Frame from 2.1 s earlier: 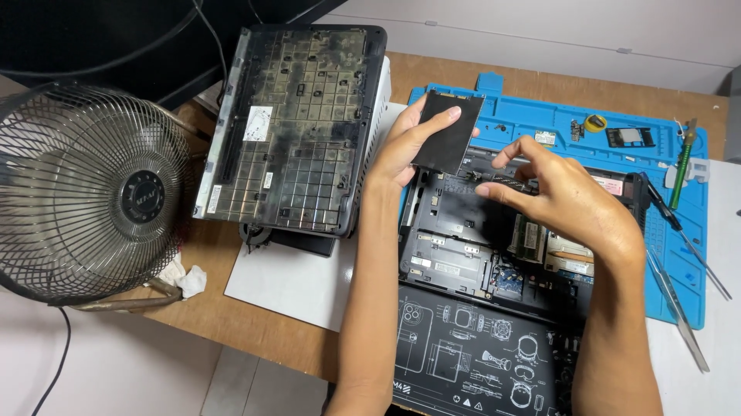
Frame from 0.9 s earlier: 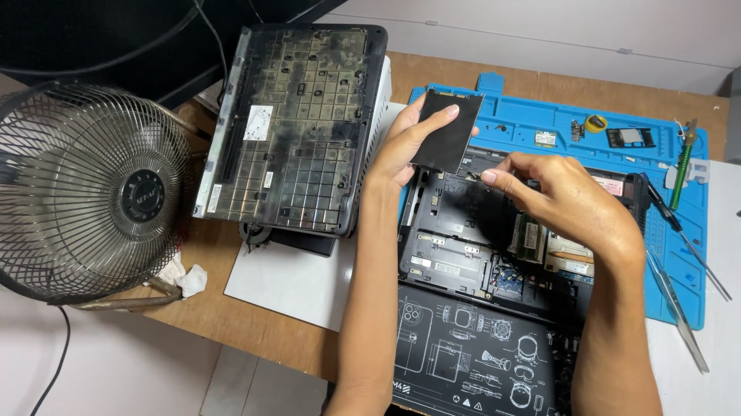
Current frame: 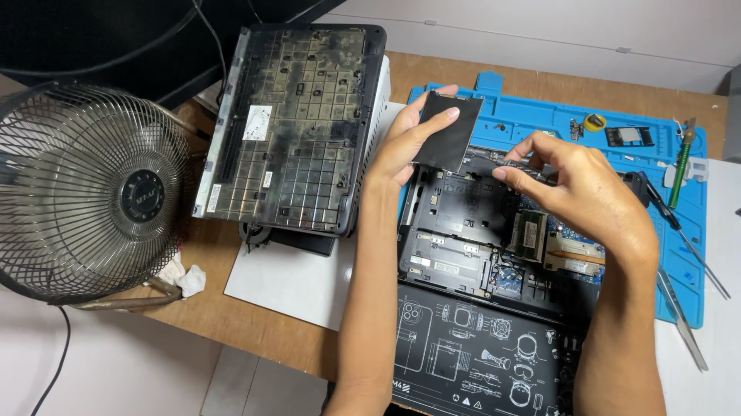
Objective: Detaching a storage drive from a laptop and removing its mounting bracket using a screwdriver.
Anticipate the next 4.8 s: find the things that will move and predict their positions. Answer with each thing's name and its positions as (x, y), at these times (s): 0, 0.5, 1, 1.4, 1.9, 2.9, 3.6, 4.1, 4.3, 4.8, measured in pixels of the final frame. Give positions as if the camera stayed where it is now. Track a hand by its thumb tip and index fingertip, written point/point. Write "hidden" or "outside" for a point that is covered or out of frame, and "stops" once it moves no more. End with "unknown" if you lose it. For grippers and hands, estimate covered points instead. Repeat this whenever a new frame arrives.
black storage drive with white label: (448, 132) (462, 153) (463, 153) (465, 153) (464, 154) (465, 154) (465, 144) (473, 145) (478, 149) (487, 155)
metal drive bracket with black cover: (448, 133) (462, 155) (463, 155) (465, 156) (464, 156) (465, 157) (465, 145) (473, 146) (478, 150) (487, 156)
black and silver precision screwdriver: (515, 164) (528, 161) (528, 160) (504, 140) (499, 144) (499, 147) (527, 120) (560, 136) (571, 134) (572, 134)
left hand: (456, 112)/(460, 88) (483, 134)/(494, 129) (484, 133)/(479, 143) (487, 137)/(480, 143) (486, 140)/(480, 143) (488, 141)/(477, 148) (481, 125)/(486, 89) (482, 130)/(492, 104) (486, 139)/(498, 115) (494, 151)/(504, 125)
right hand: (497, 175)/(514, 176) (507, 166)/(513, 156) (506, 166)/(511, 156) (514, 143)/(523, 178) (509, 144)/(522, 181) (502, 151)/(507, 168) (533, 129)/(522, 124) (530, 129)/(539, 129) (519, 136)/(540, 121) (516, 139)/(547, 122)

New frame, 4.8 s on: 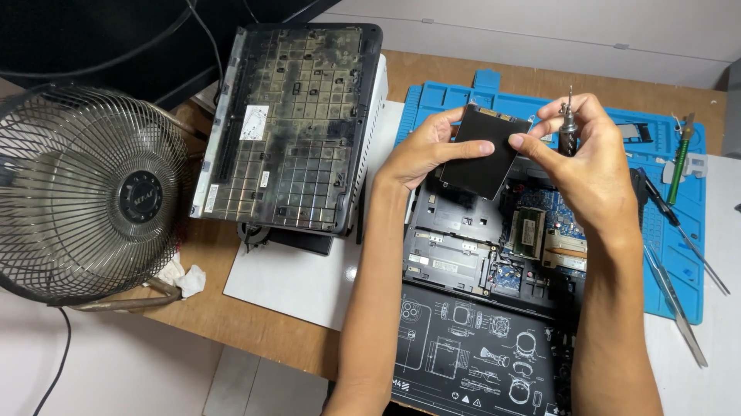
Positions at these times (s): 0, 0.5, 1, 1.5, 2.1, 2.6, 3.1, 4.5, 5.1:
black storage drive with white label: (484, 153) (484, 154) (490, 150) (476, 118) (481, 118) (482, 121) (492, 175) (488, 106) (461, 97)
metal drive bracket with black cover: (484, 154) (484, 155) (490, 151) (476, 119) (481, 119) (482, 122) (492, 177) (488, 105) (461, 96)
black and silver precision screwdriver: (568, 131) (565, 132) (575, 128) (549, 138) (552, 139) (554, 140) (564, 142) (555, 136) (585, 127)
left hand: (491, 148)/(501, 123) (492, 150)/(503, 126) (502, 147)/(509, 122) (481, 111)/(479, 91) (487, 114)/(484, 92) (488, 116)/(486, 94) (509, 178)/(523, 156) (485, 104)/(490, 91) (459, 96)/(454, 83)
right hand: (513, 136)/(543, 119) (512, 137)/(544, 120) (520, 134)/(555, 117) (498, 154)/(526, 127) (501, 151)/(535, 136) (502, 153)/(529, 125) (516, 160)/(530, 125) (506, 143)/(530, 115) (532, 120)/(549, 116)

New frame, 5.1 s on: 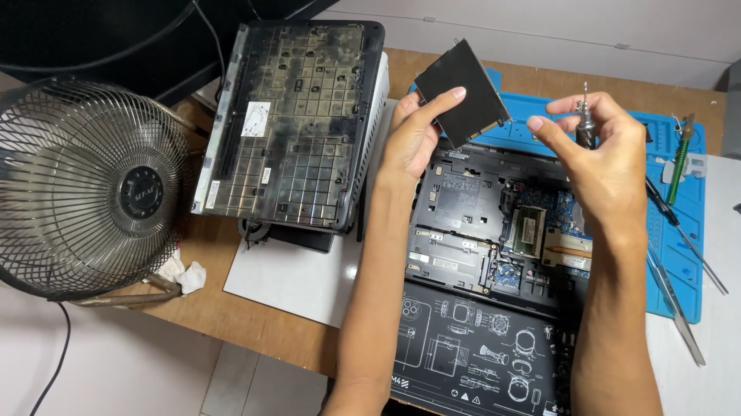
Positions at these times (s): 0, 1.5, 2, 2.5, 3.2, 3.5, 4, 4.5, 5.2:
black storage drive with white label: (462, 95) (501, 143) (507, 149) (508, 130) (506, 119) (498, 114) (488, 118) (503, 105) (508, 111)
metal drive bracket with black cover: (462, 94) (501, 140) (507, 148) (508, 128) (506, 117) (498, 111) (491, 114) (510, 98) (516, 100)
black and silver precision screwdriver: (586, 125) (574, 127) (585, 123) (586, 124) (578, 126) (559, 133) (539, 145) (570, 136) (570, 137)
left hand: (461, 93)/(456, 80) (507, 138)/(511, 116) (514, 147)/(518, 124) (515, 124)/(515, 102) (518, 105)/(515, 85) (505, 90)/(517, 88) (480, 89)/(492, 92) (506, 117)/(505, 68) (509, 123)/(508, 78)
right hand: (533, 118)/(550, 114) (520, 131)/(558, 110) (528, 124)/(569, 109) (533, 125)/(577, 109) (530, 129)/(564, 116) (504, 136)/(537, 114) (486, 155)/(505, 124) (521, 139)/(530, 113) (527, 133)/(535, 116)

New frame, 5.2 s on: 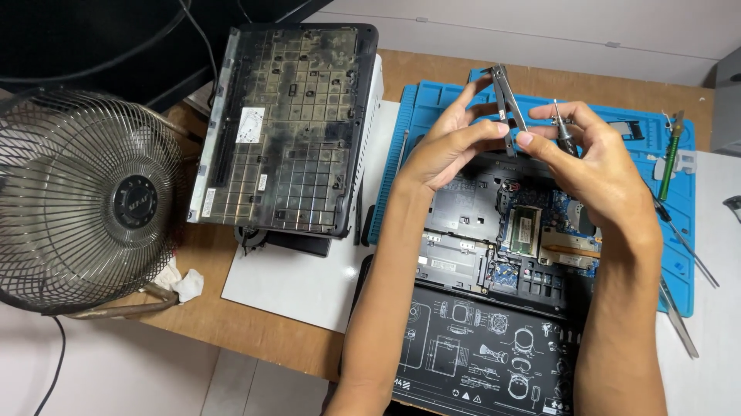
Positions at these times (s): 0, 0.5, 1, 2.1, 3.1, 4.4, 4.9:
black storage drive with white label: (502, 112) (505, 116) (508, 117) (515, 124) (493, 117) (527, 101) (538, 96)
metal drive bracket with black cover: (511, 102) (522, 102) (527, 100) (558, 79) (515, 79) (495, 57) (481, 75)
black and silver precision screwdriver: (565, 139) (583, 133) (575, 136) (605, 131) (585, 125) (554, 139) (575, 131)
left hand: (504, 125)/(502, 79) (505, 131)/(505, 78) (503, 129)/(508, 74) (509, 104)/(528, 110) (496, 95)/(503, 105) (514, 86)/(529, 80) (493, 92)/(498, 75)
right hand: (523, 135)/(530, 118) (543, 130)/(547, 113) (536, 131)/(539, 120) (579, 117)/(568, 108) (542, 119)/(544, 111) (502, 150)/(547, 103) (516, 143)/(557, 102)

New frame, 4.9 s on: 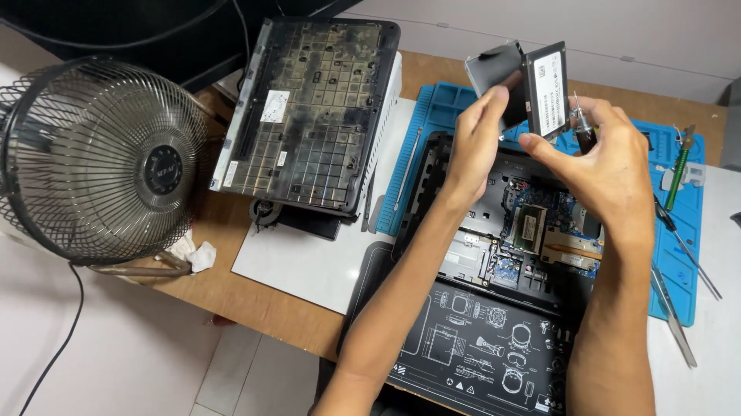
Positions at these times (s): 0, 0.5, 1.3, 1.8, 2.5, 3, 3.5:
black storage drive with white label: (548, 92) (491, 135) (285, 262) (278, 295) (258, 268) (260, 256) (268, 256)
metal drive bracket with black cover: (496, 76) (467, 190) (302, 275) (277, 269) (258, 252) (269, 246) (269, 246)
black and silver precision screwdriver: (582, 131) (548, 166) (352, 259) (330, 283) hidden hidden (495, 239)
left hand: (506, 90)/(512, 77) (459, 207)/(431, 146) (285, 277)/(292, 261) (276, 287)/(262, 280) (249, 286)/(239, 270) (270, 294)/(237, 272) (385, 280)/(395, 268)
right hand: (525, 139)/(567, 104) (491, 188)/(512, 147) (311, 313)/(333, 238) (311, 333)/(326, 276) (283, 300)/(303, 250) (290, 290)/(293, 245) (488, 243)/(496, 214)

